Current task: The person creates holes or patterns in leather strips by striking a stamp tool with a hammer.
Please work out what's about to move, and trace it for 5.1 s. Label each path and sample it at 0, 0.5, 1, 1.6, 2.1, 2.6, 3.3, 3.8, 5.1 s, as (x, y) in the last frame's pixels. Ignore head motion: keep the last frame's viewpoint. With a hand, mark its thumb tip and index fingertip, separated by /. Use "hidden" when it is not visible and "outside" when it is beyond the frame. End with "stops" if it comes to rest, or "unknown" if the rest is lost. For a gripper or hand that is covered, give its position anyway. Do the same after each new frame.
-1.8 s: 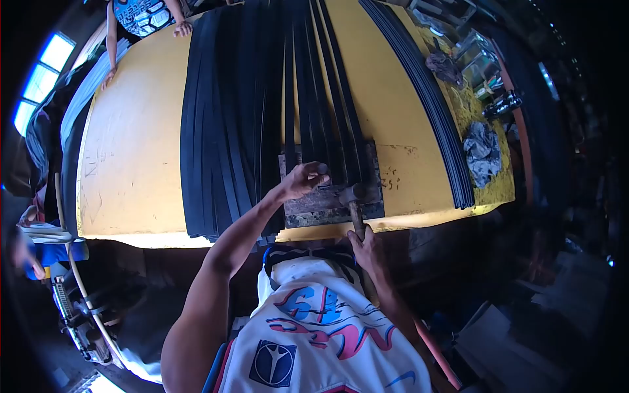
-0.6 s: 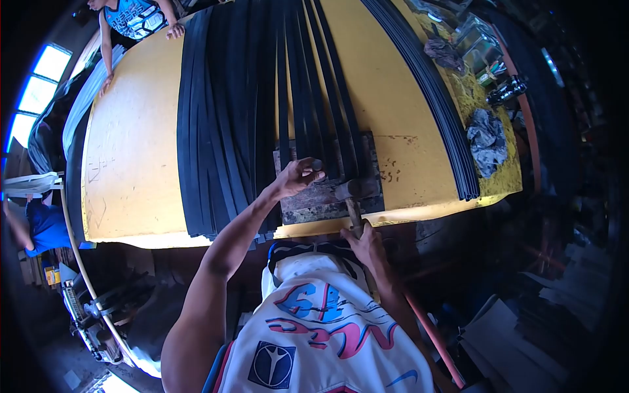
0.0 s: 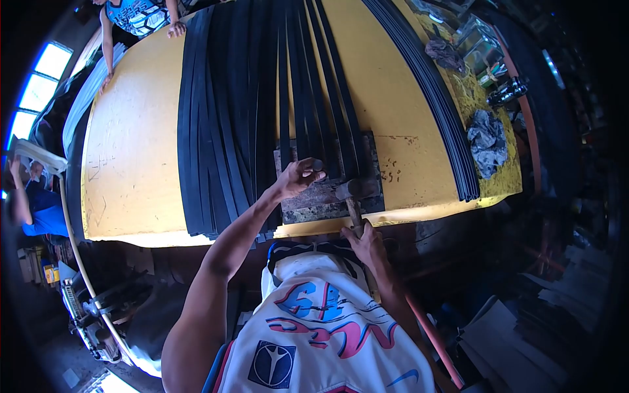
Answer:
wooden-handled hammer: (353, 206) (350, 207) (323, 199) (363, 204) (363, 204) (363, 205) (494, 241) (379, 202) (376, 204)
metal stamp punch: (317, 167) (318, 176) (312, 181) (329, 161) (332, 162) (332, 161) (335, 172) (348, 176) (351, 162)
left hand: (324, 176)/(323, 171) (323, 184)/(322, 174) (319, 187)/(319, 172) (335, 167)/(332, 163) (338, 169)/(336, 166) (338, 169)/(337, 165) (337, 182)/(336, 166) (352, 183)/(350, 183) (358, 171)/(355, 165)
right hand: (342, 230)/(361, 231) (344, 228)/(358, 230) (329, 220)/(341, 224) (358, 222)/(368, 229) (361, 225)/(369, 227) (361, 231)/(363, 221) (398, 230)/(402, 205) (374, 221)/(382, 231) (375, 229)/(377, 222)

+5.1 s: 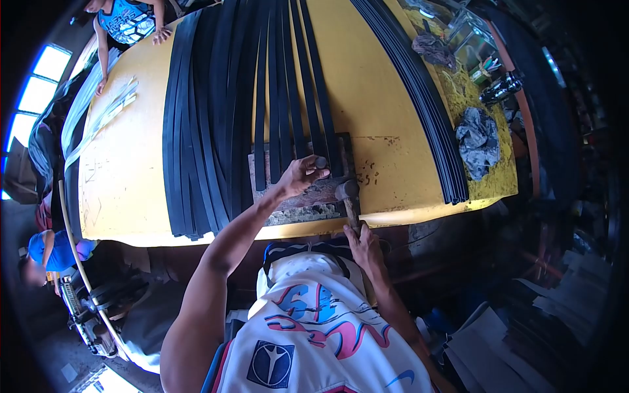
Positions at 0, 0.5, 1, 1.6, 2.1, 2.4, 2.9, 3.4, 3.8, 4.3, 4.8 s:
wooden-handled hammer: (350, 207) (480, 234) (360, 204) (354, 209) (353, 211) (363, 200) (354, 199) (413, 173) (410, 165) (413, 174) (413, 174)
metal stamp punch: (321, 165) (323, 174) (321, 169) (335, 160) (336, 161) (338, 170) (331, 178) (387, 189) (391, 186) (390, 192) (390, 192)
left hand: (327, 174)/(326, 169) (326, 185)/(324, 169) (326, 175)/(325, 172) (342, 167)/(339, 162) (343, 169)/(339, 164) (342, 178)/(342, 165) (338, 186)/(340, 168) (392, 197)/(387, 191) (393, 190)/(387, 178) (256, 145)/(249, 137) (274, 130)/(265, 129)
right hand: (348, 234)/(352, 226) (379, 230)/(377, 208) (353, 224)/(361, 232) (351, 230)/(360, 234) (353, 239)/(354, 227) (360, 221)/(366, 222) (347, 214)/(358, 228) (409, 190)/(419, 186) (407, 175)/(418, 165) (324, 136)/(332, 126) (311, 137)/(328, 130)

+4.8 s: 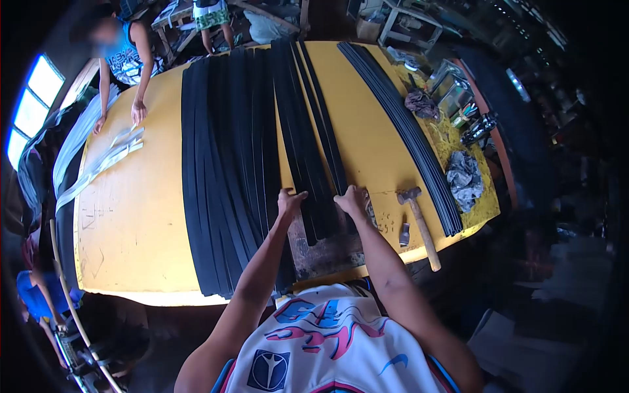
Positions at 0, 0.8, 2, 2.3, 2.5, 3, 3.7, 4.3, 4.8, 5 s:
small bunch of black leather strips: (308, 136) (306, 132) (367, 155) (408, 186) (415, 174) (396, 156) (396, 148) (397, 157) (395, 134) (395, 134)
left hand: (305, 191)/(293, 190) (319, 182)/(315, 179) (349, 109)/(359, 104) (344, 89)/(361, 87) (378, 71)/(387, 79) (380, 98)/(364, 93) (407, 150)/(393, 136) (415, 161)/(399, 147) (365, 193)/(355, 186) (283, 232)/(280, 225)
right hand: (338, 196)/(351, 189) (328, 187)/(331, 186) (451, 218)/(452, 200) (488, 275)/(482, 267) (470, 285)/(467, 279) (452, 267)/(451, 262) (437, 208)/(435, 207) (446, 237)/(448, 243) (448, 231)/(447, 232) (434, 221)/(436, 216)

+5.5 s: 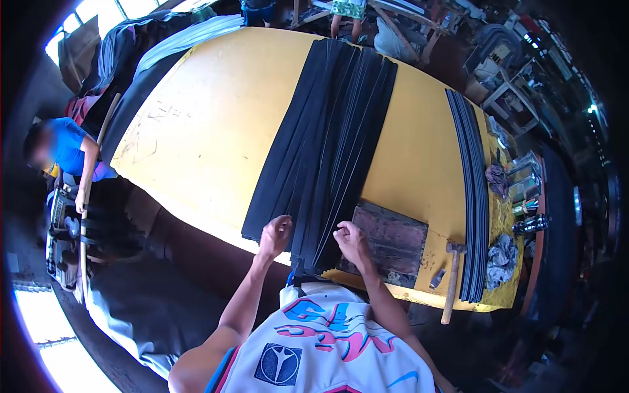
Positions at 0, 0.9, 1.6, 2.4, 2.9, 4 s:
left hand: (290, 223)/(289, 216) (285, 207)/(282, 197) (282, 206)/(279, 199) (278, 208)/(275, 202) (279, 209)/(275, 202) (282, 206)/(279, 200)
right hand: (337, 233)/(340, 227) (335, 184)/(358, 183) (344, 180)/(354, 187) (332, 181)/(346, 178) (335, 180)/(344, 181) (343, 177)/(356, 177)

